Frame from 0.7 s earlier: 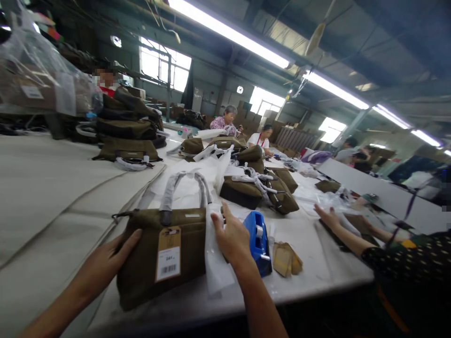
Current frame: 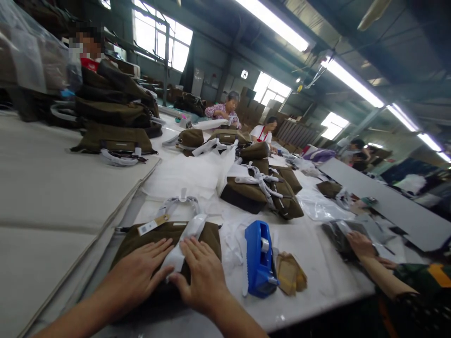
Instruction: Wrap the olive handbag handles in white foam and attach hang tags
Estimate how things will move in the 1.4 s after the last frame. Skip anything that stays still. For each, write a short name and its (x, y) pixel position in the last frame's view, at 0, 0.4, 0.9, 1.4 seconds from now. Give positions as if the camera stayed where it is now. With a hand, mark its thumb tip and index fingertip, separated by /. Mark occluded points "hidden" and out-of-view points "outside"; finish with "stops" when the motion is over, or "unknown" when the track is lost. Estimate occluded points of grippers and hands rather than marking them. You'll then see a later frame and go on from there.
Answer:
olive handbag with hang tag: (169, 263) (167, 276) (168, 267) (255, 175)
left hand: (172, 267)/(175, 246) (171, 280)/(175, 249) unknown
right hand: (172, 280)/(180, 244) (184, 226)/(184, 214) (214, 245)/(222, 228) (318, 210)/(315, 197)

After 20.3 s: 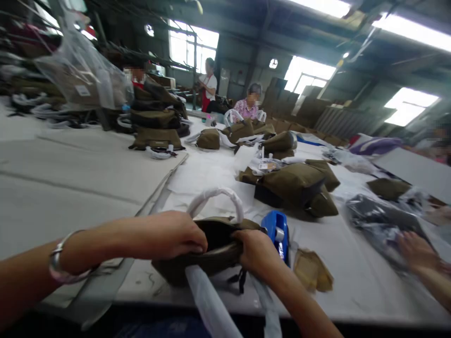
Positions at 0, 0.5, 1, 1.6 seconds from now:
olive handbag: (210, 252) (184, 252) stops
large off-white paper sheet: (74, 188) (38, 207) (31, 211) (23, 208)
left hand: (191, 240)/(193, 249) (70, 262)/(73, 247) (67, 247)/(71, 249) (59, 243)/(62, 248)

